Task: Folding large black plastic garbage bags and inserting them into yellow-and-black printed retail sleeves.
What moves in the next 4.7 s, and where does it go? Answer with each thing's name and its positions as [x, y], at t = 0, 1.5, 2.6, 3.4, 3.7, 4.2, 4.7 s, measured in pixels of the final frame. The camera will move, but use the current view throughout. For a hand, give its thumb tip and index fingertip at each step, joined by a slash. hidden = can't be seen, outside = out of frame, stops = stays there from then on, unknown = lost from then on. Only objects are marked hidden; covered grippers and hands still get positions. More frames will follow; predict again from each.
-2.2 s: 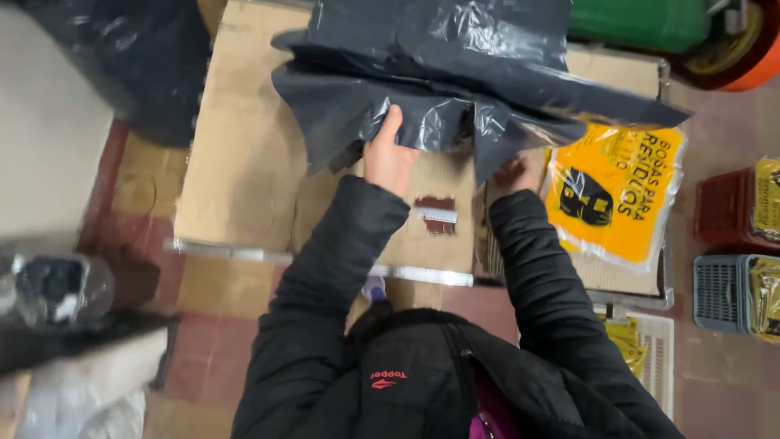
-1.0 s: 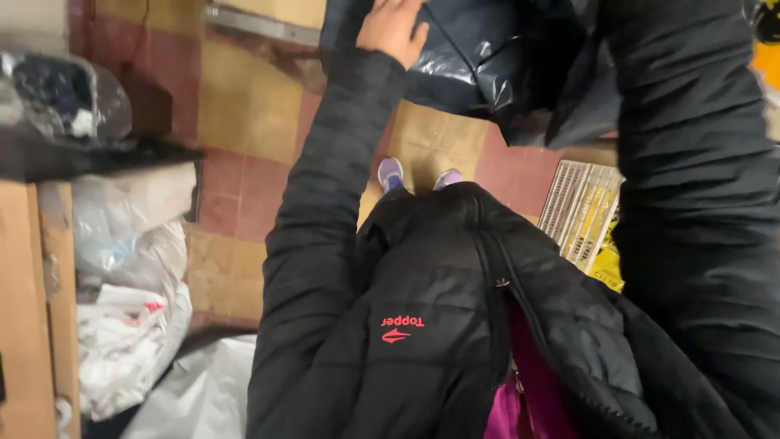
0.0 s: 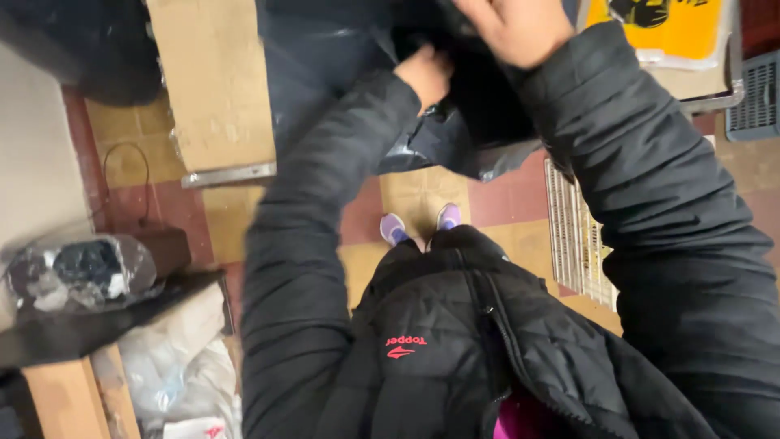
black plastic garbage bags: [402, 79] [584, 217] [449, 28] [445, 42] [458, 41] [479, 66] [463, 28]
left hand: [435, 86]/[431, 84] outside/[433, 371] [279, 178]/[263, 190] outside outside outside outside

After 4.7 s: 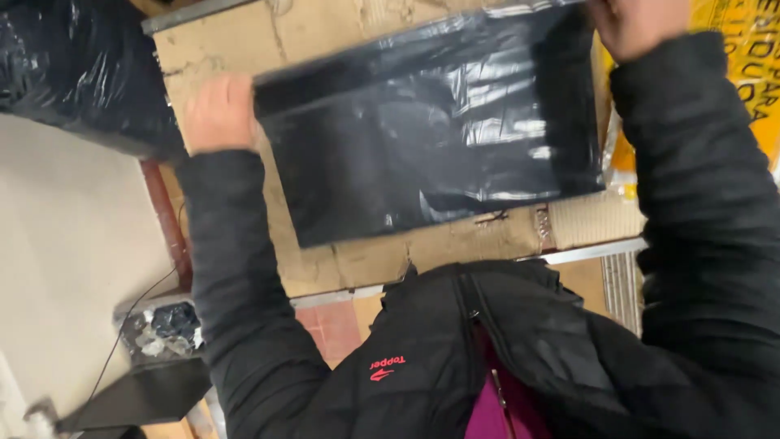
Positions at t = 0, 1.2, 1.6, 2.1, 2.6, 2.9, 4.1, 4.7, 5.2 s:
black plastic garbage bags: [433, 128] [494, 133] [512, 105] [549, 149] [499, 187] [496, 190] [592, 199] [503, 162] [468, 184]
yellow printed retail sleeve: [737, 73] [737, 73] [737, 73] [737, 73] [704, 71] [716, 79] [432, 54] [443, 44] [445, 66]
left hand: [251, 99]/[250, 90] [408, 239]/[399, 229] [424, 106]/[429, 121] [524, 88]/[512, 76] [612, 138]/[623, 116] [637, 104]/[634, 100] [449, 111]/[431, 85] [400, 121]/[395, 104] [389, 173]/[392, 145]

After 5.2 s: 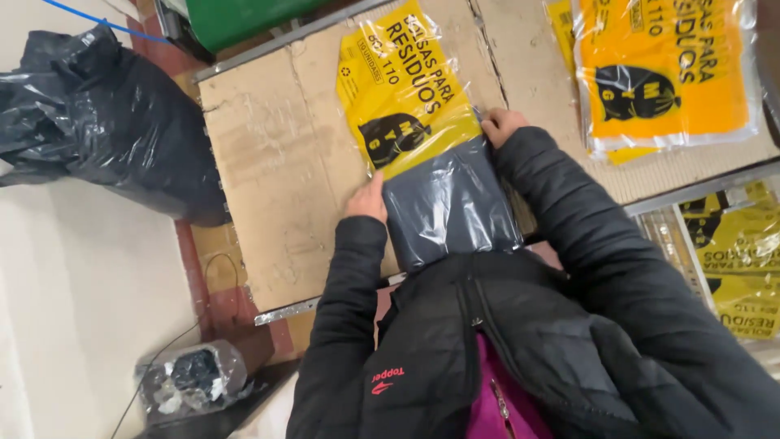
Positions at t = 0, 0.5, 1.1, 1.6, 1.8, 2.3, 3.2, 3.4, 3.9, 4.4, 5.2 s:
black plastic garbage bags: [448, 201] [509, 219] outside hidden hidden hidden hidden hidden hidden hidden hidden
yellow printed retail sleeve: [402, 91] [526, 183] outside [720, 224] stops
black plastic garbage bags: hidden hidden hidden [392, 113] [388, 131] [402, 127] [453, 144] [457, 139] [423, 145] [398, 81] [438, 132]
left hand: [377, 196]/[377, 171] [472, 284]/[482, 282] [452, 147]/[458, 140] [407, 203]/[407, 200] [397, 246]/[396, 242] [388, 259]/[390, 257] [406, 189]/[403, 180] [368, 176]/[369, 173] [307, 245]/[318, 237] [307, 184]/[293, 188] [338, 240]/[330, 242]
right hand: [483, 126]/[487, 125] [555, 256]/[565, 236] outside [600, 143]/[607, 134] [498, 78]/[514, 52] [475, 116]/[482, 83] [611, 134]/[595, 134] [591, 181]/[576, 179] [677, 116]/[674, 122] [550, 112]/[552, 108] [592, 194]/[601, 180]

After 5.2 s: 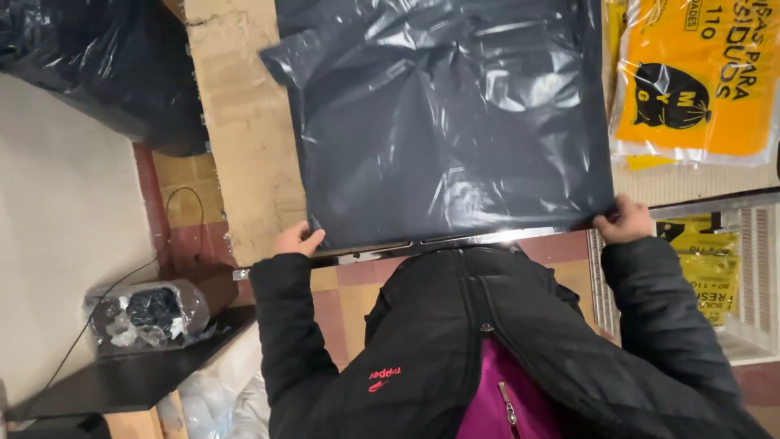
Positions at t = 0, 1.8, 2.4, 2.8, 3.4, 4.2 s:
black plastic garbage bags: [445, 122] [458, 118] [457, 142] [467, 104] [495, 105] [495, 136]
left hand: [318, 227]/[308, 228] [322, 44]/[357, 45] [315, 78]/[302, 56] [305, 75]/[297, 68] [466, 137]/[455, 92] [437, 116]/[442, 140]
right hand: [596, 215]/[607, 200] [617, 12]/[623, 4] [569, 23]/[563, 13] unknown

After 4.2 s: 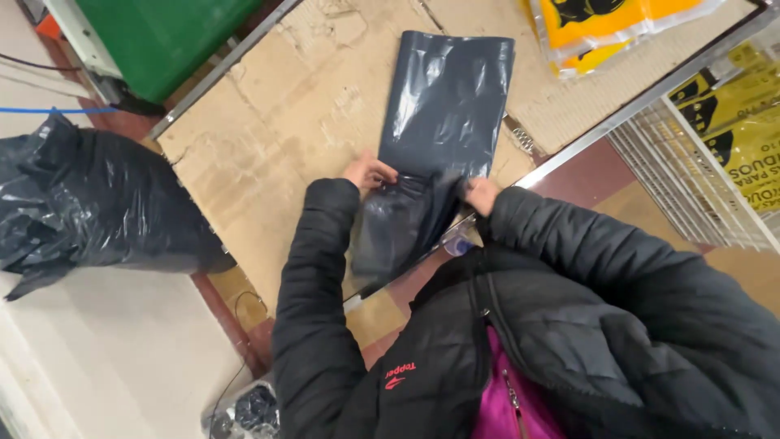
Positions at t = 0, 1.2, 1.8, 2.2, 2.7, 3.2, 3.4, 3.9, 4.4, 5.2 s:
black plastic garbage bags: [436, 146] [462, 152] [453, 149] [508, 60] [484, 177] [416, 184] [406, 190] [424, 213] [488, 255] hidden
yellow printed retail sleeve: [622, 22] outside outside [361, 115] [339, 112] [319, 117] [321, 111] [378, 143] [443, 209] outside
left hand: [373, 157]/[390, 173] [520, 63]/[516, 48] [464, 43]/[459, 35] [347, 189]/[340, 180] [369, 154]/[352, 145] [329, 189]/[326, 185] [326, 195]/[320, 186] [376, 254]/[372, 230] [460, 290]/[479, 291] [307, 61]/[325, 57]
right hand: [455, 195]/[448, 190] [487, 148]/[479, 139] [493, 145]/[484, 136] [544, 100]/[542, 92] [540, 172]/[531, 153] [487, 203]/[500, 212] [435, 120]/[440, 130] [463, 169]/[468, 167] [505, 263]/[494, 224] outside

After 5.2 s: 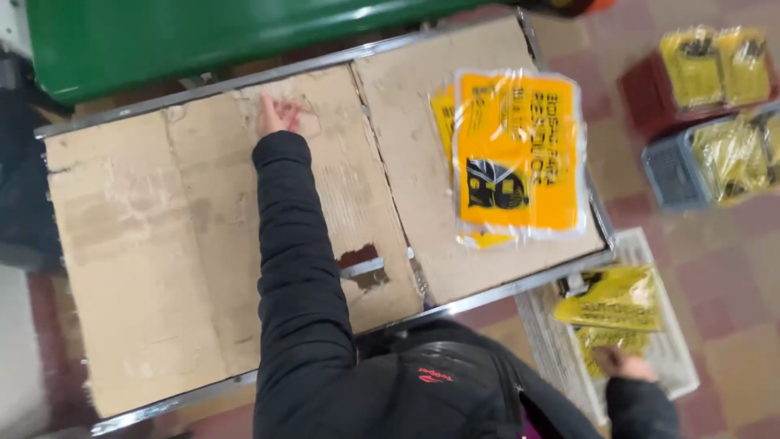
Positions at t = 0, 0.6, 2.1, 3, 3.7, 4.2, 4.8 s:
black plastic garbage bags: hidden [306, 95] [348, 138] [349, 148] [353, 145] [367, 166] [384, 126]
left hand: [258, 93]/[274, 101] [273, 161]/[281, 157] [243, 252]/[224, 262] [330, 139]/[316, 111] [215, 88]/[248, 101] [225, 130]/[198, 107] [244, 135]/[245, 128]
right hand: [596, 354]/[603, 347] [544, 242]/[548, 235] [462, 203]/[472, 189] [402, 81]/[416, 59] [435, 64]/[434, 54] [463, 98]/[450, 93] [475, 115]/[470, 109]

